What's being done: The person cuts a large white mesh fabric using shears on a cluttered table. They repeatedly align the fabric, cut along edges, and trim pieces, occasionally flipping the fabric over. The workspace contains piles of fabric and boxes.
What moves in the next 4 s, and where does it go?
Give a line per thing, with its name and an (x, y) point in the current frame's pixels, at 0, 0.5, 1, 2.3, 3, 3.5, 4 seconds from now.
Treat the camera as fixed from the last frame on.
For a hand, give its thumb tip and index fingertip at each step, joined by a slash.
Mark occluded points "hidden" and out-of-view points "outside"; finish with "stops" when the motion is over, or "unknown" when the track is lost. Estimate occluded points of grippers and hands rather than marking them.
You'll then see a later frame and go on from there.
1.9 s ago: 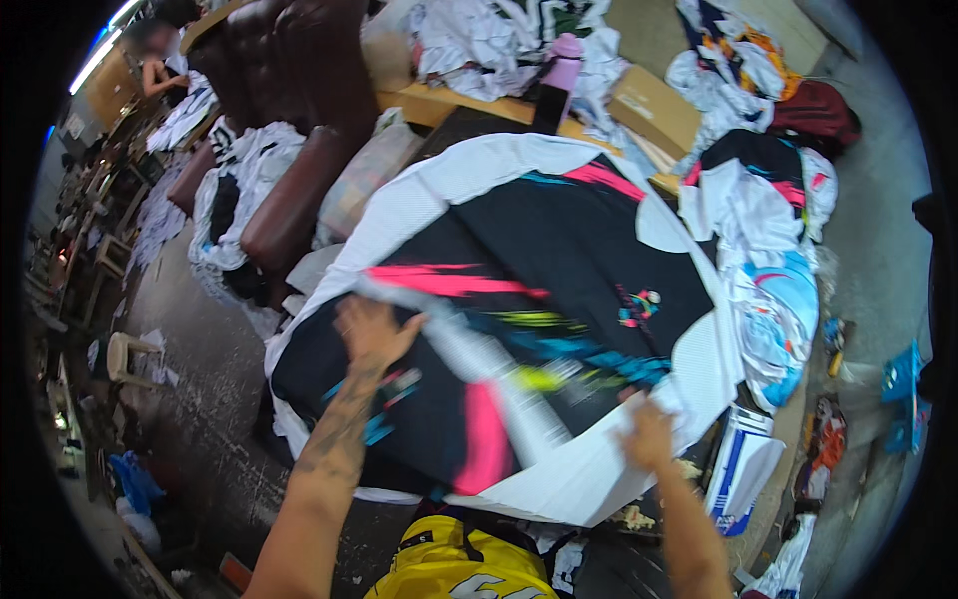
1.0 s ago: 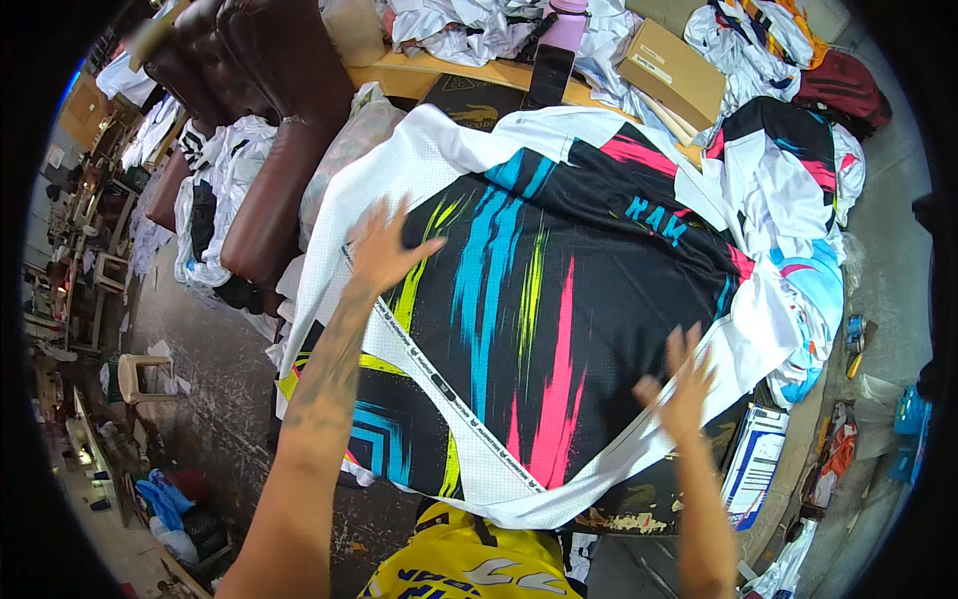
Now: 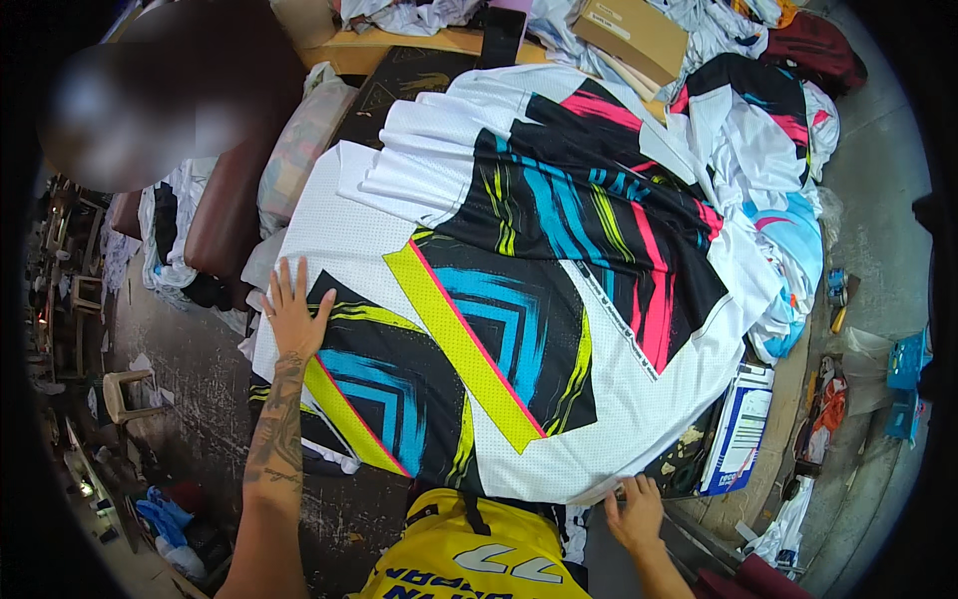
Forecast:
large printed white mesh fabric: (509, 292) (498, 273) (473, 289) (516, 281) (504, 270) (491, 297) (515, 280)
left hand: (331, 295)/(300, 259) (414, 189)/(373, 155) (396, 421)/(345, 392) (358, 290)/(315, 257) (411, 170)/(381, 133) (303, 384)/(270, 354) (329, 273)/(303, 234)
right hand: (608, 500)/(618, 483) (612, 338)/(638, 303) (590, 441)/(616, 399) (563, 424)/(584, 382) (655, 425)/(669, 397) (599, 517)/(606, 486) (538, 439)/(572, 403)

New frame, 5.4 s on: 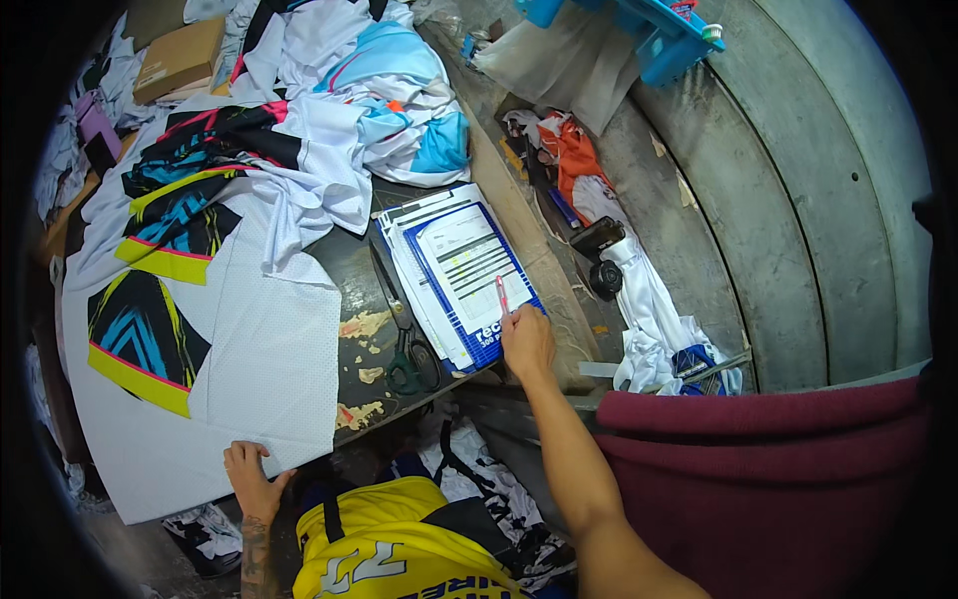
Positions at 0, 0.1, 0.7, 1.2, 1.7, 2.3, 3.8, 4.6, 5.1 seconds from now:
large printed white mesh fabric: (202, 285) (202, 285) (202, 285) (202, 285) (202, 285) (202, 285) (176, 332) (188, 337) (179, 341)
large green-handled shears: (403, 332) (403, 332) (403, 332) (403, 332) (403, 332) (403, 332) (416, 443) (349, 455) (301, 445)
red pen: (501, 297) (503, 306) (531, 278) (478, 334) (479, 339) (537, 283) (490, 277) stops
left hand: (290, 475)/(262, 457) (287, 475)/(260, 458) (287, 473)/(259, 458) (289, 473)/(260, 458) (288, 473)/(259, 457) (291, 473)/(262, 457) (278, 460)/(278, 456) (306, 468)/(303, 463) (315, 477)/(309, 465)
right hand: (505, 318)/(518, 319) (508, 329)/(516, 330) (506, 288)/(523, 288) (492, 337)/(484, 312) (493, 341)/(488, 313) (519, 279)/(530, 286) (453, 458)/(459, 430) (369, 491)/(399, 464) (308, 483)/(348, 459)

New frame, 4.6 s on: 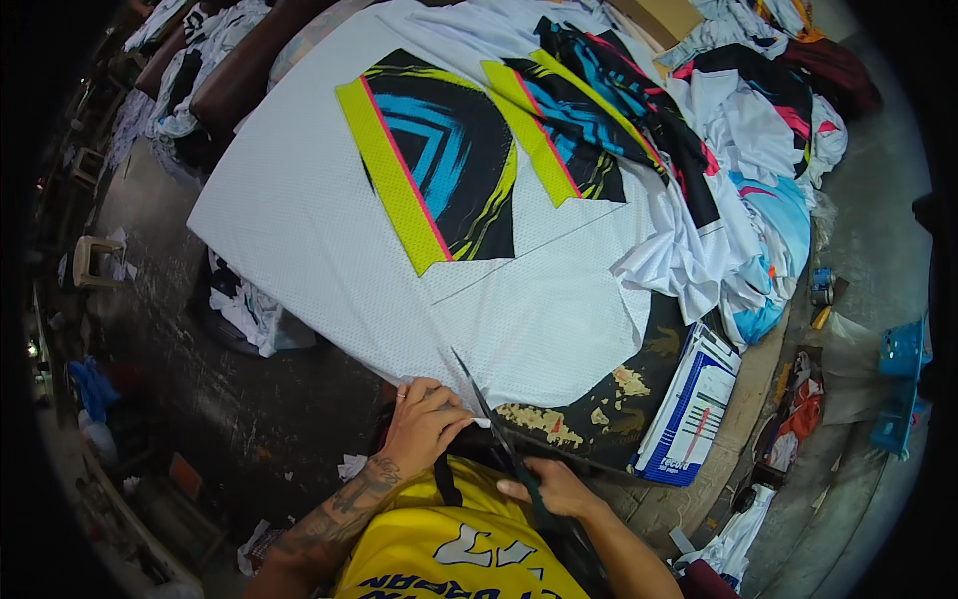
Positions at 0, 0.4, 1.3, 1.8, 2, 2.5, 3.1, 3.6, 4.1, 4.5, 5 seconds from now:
large printed white mesh fabric: (464, 202) (449, 194) (434, 188) (438, 187) (440, 191) (454, 196) (456, 182) (481, 147) (501, 201) (479, 180) (479, 180)
large green-handled shears: (506, 446) (486, 403) (407, 249) (389, 209) (390, 207) (372, 172) (346, 97) (346, 146) (440, 462) (340, 424) (646, 382)
white mesh fabric offcut: hidden hidden hidden hidden hidden hidden hidden (253, 281) (297, 399) (306, 445) hidden
left hand: (466, 422)/(466, 416) (464, 435)/(468, 421) (464, 421)/(466, 420) (478, 402)/(466, 416) (476, 404)/(463, 421) (478, 408)/(477, 432) (311, 136)/(281, 114) (228, 348)/(234, 338) (271, 448)/(264, 440) (300, 478)/(283, 470) (321, 457)/(304, 440)
right hand: (499, 488)/(519, 480) (467, 442)/(497, 445) (395, 308)/(441, 325) (369, 251)/(416, 279) (370, 251)/(417, 272) (350, 213)/(400, 250) (329, 114)/(357, 142) (344, 191)/(380, 208) (449, 500)/(476, 478) (340, 449)/(380, 430) (631, 409)/(644, 412)

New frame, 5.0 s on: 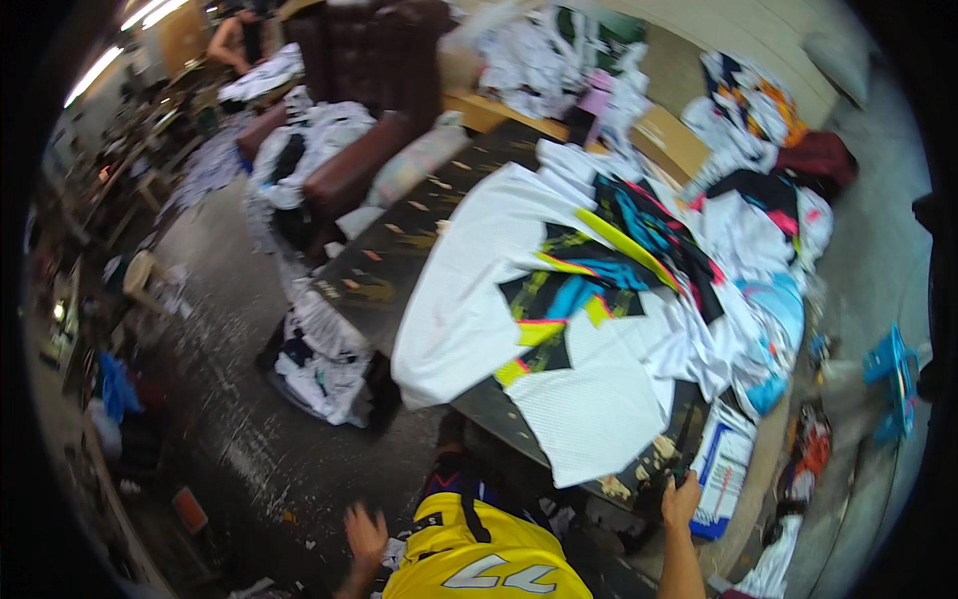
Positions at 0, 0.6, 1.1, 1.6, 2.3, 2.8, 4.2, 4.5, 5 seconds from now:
large printed white mesh fabric: (569, 299) (541, 300) (527, 279) (539, 284) (569, 279) (550, 265) stops
large green-handled shears: (681, 452) (696, 439) hidden hidden hidden hidden hidden hidden hidden
left hand: (386, 516)/(372, 500) (301, 301)/(288, 285) (365, 259)/(349, 233) (458, 244)/(443, 214) (612, 234)/(605, 231) (590, 146)/(566, 126) (564, 166)/(553, 149) (512, 210)/(501, 185) (512, 223)/(499, 192)
right hand: (670, 475)/(681, 477) (667, 451)/(683, 446) (539, 439)/(569, 417) (604, 384)/(632, 369) (599, 337)/(628, 325) (598, 337)/(627, 331) (615, 312)/(644, 307) (593, 197)/(611, 184) (576, 163)/(596, 164)

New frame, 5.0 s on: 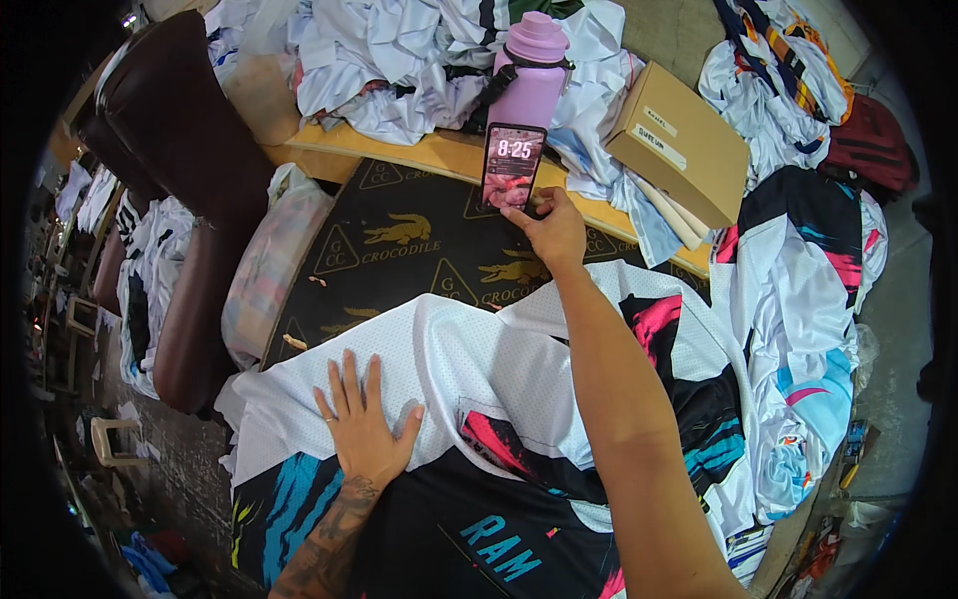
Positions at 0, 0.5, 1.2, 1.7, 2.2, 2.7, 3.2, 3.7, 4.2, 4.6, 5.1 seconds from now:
large printed white mesh fabric: (494, 449) (494, 449) (488, 468) (495, 473) (501, 488) (494, 484) (472, 464) (477, 477) (474, 464) (443, 489) (440, 508)
right hand: (505, 215)/(542, 197) (504, 212)/(543, 198) (560, 354)/(582, 327) outside outside outside/(571, 578) (554, 598)/(601, 564) (650, 537)/(685, 502) (589, 595)/(622, 567) (596, 586)/(628, 560) (593, 585)/(626, 557)

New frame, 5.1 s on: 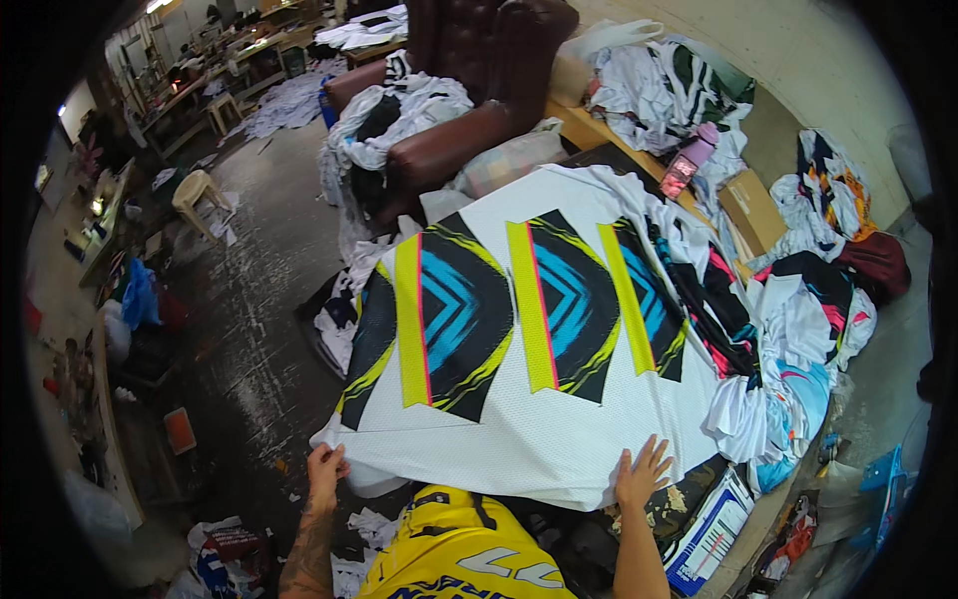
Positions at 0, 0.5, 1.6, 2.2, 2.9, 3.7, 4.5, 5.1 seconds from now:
large printed white mesh fabric: (546, 337) (582, 325) (592, 323) (592, 319) (606, 312) (610, 334) (630, 358) (609, 338)
large green-handled shears: (658, 550) (658, 550) (658, 550) (658, 550) hidden hidden (660, 541) (548, 511)
left hand: (341, 445)/(336, 456) (382, 360)/(364, 342) (450, 297)/(448, 260) (416, 266)/(401, 237) (517, 233)/(525, 197) (557, 241)/(556, 212) (525, 447)/(523, 444) (539, 463)/(540, 454)
right hand: (624, 452)/(654, 439) (630, 460)/(660, 442) (603, 480)/(624, 471) (587, 496)/(619, 480) (547, 472)/(581, 468) (671, 480)/(703, 479) (635, 555)/(637, 559) (536, 548)/(540, 544)

